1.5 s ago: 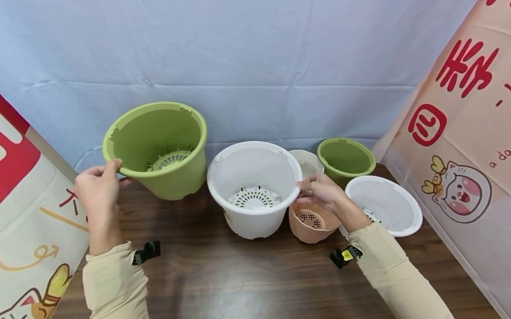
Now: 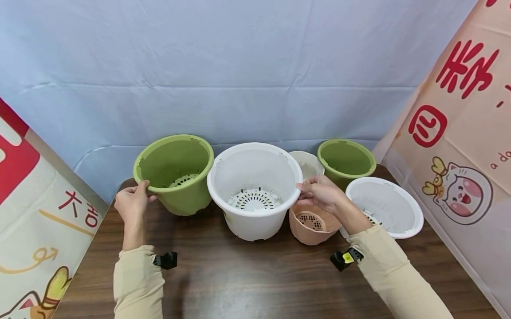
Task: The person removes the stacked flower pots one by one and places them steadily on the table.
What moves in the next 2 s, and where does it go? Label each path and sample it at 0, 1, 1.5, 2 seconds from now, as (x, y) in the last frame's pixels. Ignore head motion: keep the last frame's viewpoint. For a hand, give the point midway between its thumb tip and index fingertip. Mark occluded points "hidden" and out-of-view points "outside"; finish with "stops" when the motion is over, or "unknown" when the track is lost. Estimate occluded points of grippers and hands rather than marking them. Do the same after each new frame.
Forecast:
left hand: (154, 184) (160, 189) stops

